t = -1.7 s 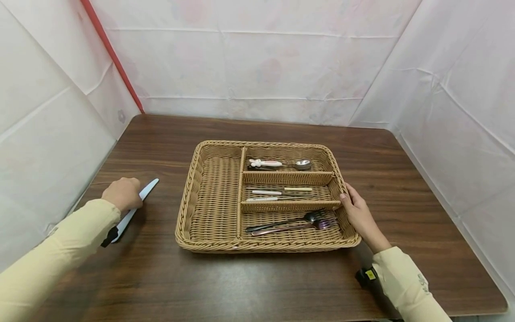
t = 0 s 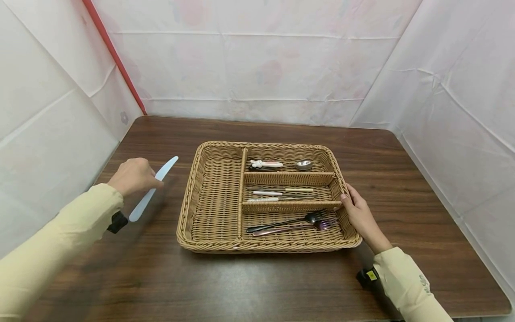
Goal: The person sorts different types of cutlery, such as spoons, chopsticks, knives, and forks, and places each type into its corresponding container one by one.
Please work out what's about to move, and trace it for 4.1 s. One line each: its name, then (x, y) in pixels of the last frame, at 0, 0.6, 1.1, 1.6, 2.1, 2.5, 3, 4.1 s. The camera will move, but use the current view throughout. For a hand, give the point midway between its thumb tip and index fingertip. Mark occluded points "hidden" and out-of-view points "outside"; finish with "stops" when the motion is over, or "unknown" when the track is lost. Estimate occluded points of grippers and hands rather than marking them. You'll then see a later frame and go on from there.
light blue plastic knife: (154, 187) (180, 173) (208, 166) (219, 168) (219, 174) (219, 180) (220, 183) (221, 186)
left hand: (145, 186) (172, 172) (200, 164) (214, 167) (214, 173) (215, 176) (217, 180) (218, 181)

